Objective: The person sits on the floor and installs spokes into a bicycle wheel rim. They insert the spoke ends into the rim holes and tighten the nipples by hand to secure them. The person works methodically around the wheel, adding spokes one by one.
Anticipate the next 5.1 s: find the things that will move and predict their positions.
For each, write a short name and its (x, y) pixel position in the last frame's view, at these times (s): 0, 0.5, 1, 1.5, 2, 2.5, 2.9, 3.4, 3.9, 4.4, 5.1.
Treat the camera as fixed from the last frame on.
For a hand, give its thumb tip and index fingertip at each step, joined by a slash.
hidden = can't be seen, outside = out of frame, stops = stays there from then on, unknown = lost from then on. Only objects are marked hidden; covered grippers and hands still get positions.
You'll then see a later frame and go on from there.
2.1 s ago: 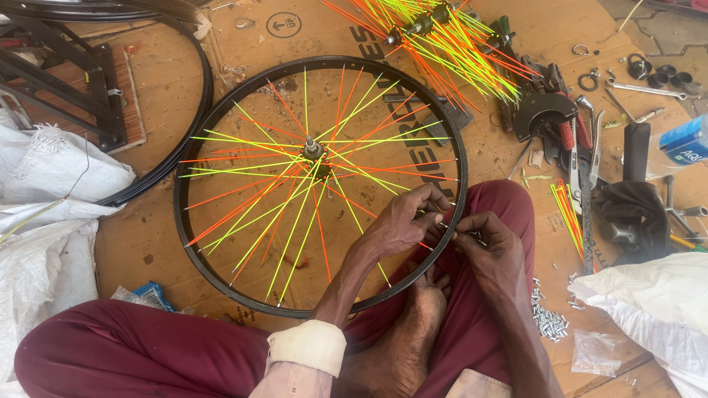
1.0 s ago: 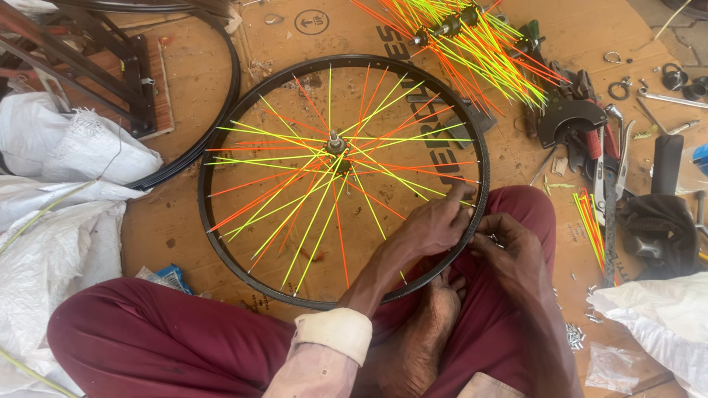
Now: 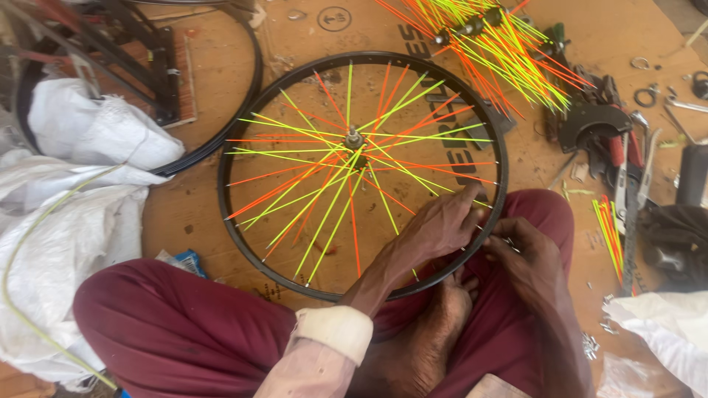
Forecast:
black bicycle wheel with neon spokes: (363, 177) (363, 180) (358, 180) stops
left hand: (482, 212)/(479, 189) (330, 176)/(332, 166) (341, 172)/(357, 168) (368, 159)/(370, 167) (347, 172)/(357, 172) (393, 162)/(403, 167) (425, 199)/(419, 151) (474, 182)/(461, 177) (490, 196)/(489, 190) (490, 199)/(487, 194) (491, 198)/(485, 180)
right hand: (491, 240)/(490, 234) (495, 243)/(490, 242) (454, 262)/(448, 281) (487, 226)/(480, 235) (507, 235)/(504, 216) (515, 225)/(519, 223) (521, 216)/(512, 205) (507, 214)/(508, 207) (506, 217)/(506, 210) (502, 211)/(507, 207) (503, 216)/(499, 208)

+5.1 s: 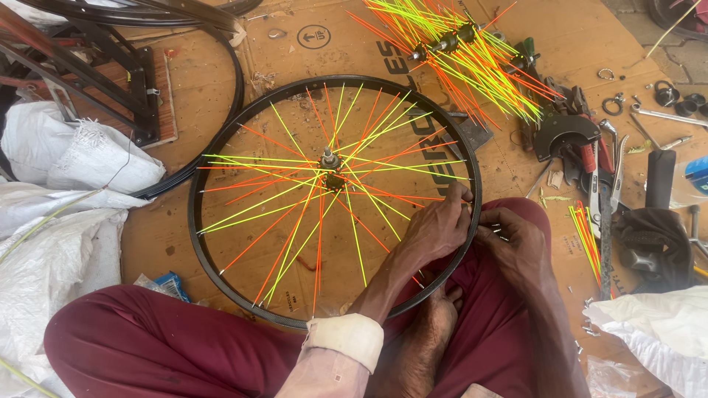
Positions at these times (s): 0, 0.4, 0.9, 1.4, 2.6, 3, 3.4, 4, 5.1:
left hand: (467, 212)/(461, 194) (469, 209)/(463, 187) (474, 230)/(465, 211) (474, 221)/(462, 223) (461, 223)/(455, 212) (461, 223)/(442, 215) (469, 236)/(460, 232) (474, 229)/(460, 235) (470, 215)/(456, 224)
right hand: (479, 230)/(475, 221) (479, 230)/(477, 223) (513, 234)/(506, 224) (506, 236)/(500, 229) (481, 236)/(487, 233) (474, 232)/(468, 226) (479, 242)/(474, 234) stops

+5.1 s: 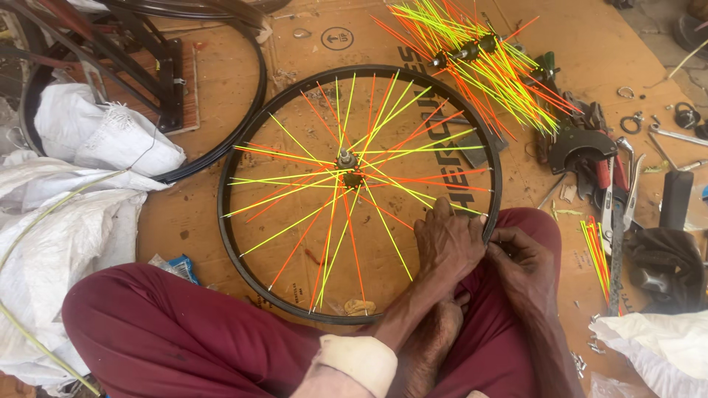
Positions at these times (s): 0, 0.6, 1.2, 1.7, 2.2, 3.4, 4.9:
black bicycle wheel with neon spokes: (358, 193) (360, 195) (355, 198) (358, 195) (345, 198) stops
left hand: (483, 216)/(468, 225) (368, 134)/(366, 130) (347, 174)/(341, 151) (324, 169)/(328, 156) (315, 211)/(322, 193) (451, 234)/(459, 223) (457, 241)/(460, 223)
right hand: (488, 245)/(484, 236) (490, 243)/(486, 237) (488, 243)/(482, 240) (464, 247)/(466, 263) (467, 239)/(464, 244) (473, 254)/(476, 248) (466, 254)/(466, 248)

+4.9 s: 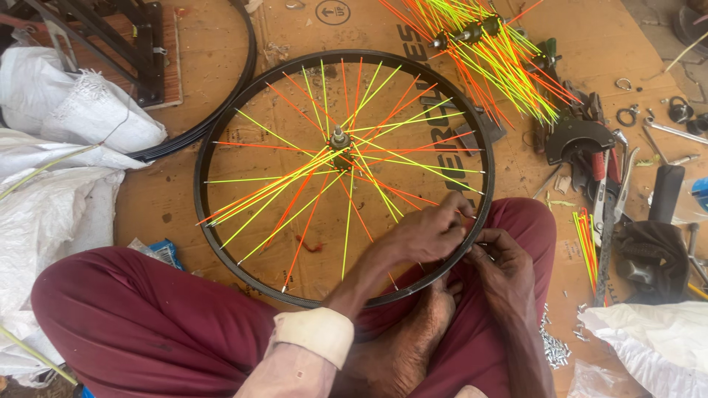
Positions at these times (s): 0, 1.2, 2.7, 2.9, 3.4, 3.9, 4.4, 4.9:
left hand: (461, 232)/(464, 213) (469, 224)/(456, 226) (461, 224)/(463, 211) (459, 226)/(464, 215) (457, 229)/(462, 220) (460, 233)/(465, 221) (460, 240)/(461, 219) (458, 233)/(469, 206)
right hand: (469, 246)/(469, 239) (471, 252)/(471, 242) (492, 240)/(489, 232) (479, 246)/(484, 240) (475, 252)/(486, 252) (474, 252)/(488, 257) (468, 247)/(469, 241) (467, 250)/(468, 245)

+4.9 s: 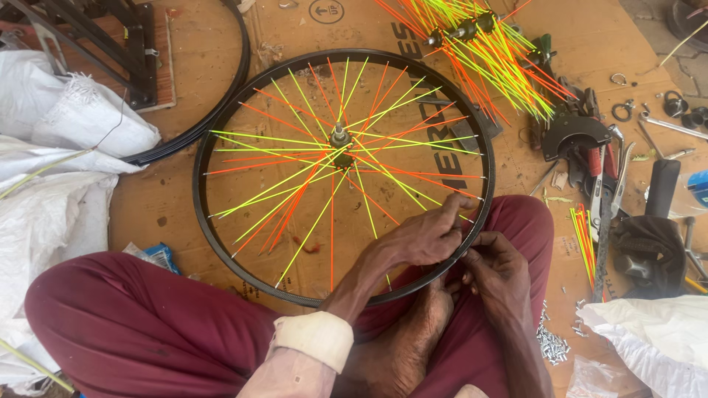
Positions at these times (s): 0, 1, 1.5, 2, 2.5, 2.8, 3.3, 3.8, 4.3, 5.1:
black bicycle wheel with neon spokes: (344, 178) (347, 173) (347, 171) (352, 164) (352, 164) (362, 160) (364, 161) (361, 154) (361, 155) (363, 149)
left hand: (454, 233)/(466, 204) (467, 237)/(450, 236) (400, 155)/(397, 155) (290, 56)/(274, 46) (292, 59)/(275, 53) (282, 49)/(283, 52) (282, 43)/(281, 53) (335, 41)/(326, 39) (332, 27)/(338, 34) (368, 26)/(368, 29)
right hand: (464, 249)/(466, 244) (464, 254)/(465, 246) (460, 250)/(462, 238) (461, 237)/(464, 229) (450, 237)/(466, 219) (461, 234)/(475, 218) (465, 232)/(476, 217) (461, 227)/(476, 213) stops

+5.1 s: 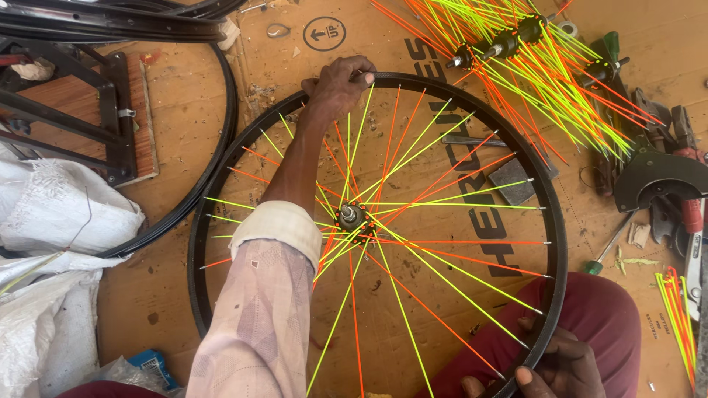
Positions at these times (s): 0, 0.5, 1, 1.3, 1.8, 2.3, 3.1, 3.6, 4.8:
black bicycle wheel with neon spokes: (377, 250) (376, 258) (376, 327) (370, 331) (366, 349) (366, 349) (361, 336) (361, 331) (361, 342)
left hand: (374, 80)/(373, 81) (349, 84)/(346, 69) outside/(536, 393) outside/(533, 396) (404, 365)/(382, 334) (294, 309)/(294, 296) (360, 322)/(380, 328) (379, 322)/(374, 336) (469, 374)/(420, 362)
right hand: (523, 363)/(543, 347) (544, 364)/(539, 338) outside outside outside outside outside outside outside

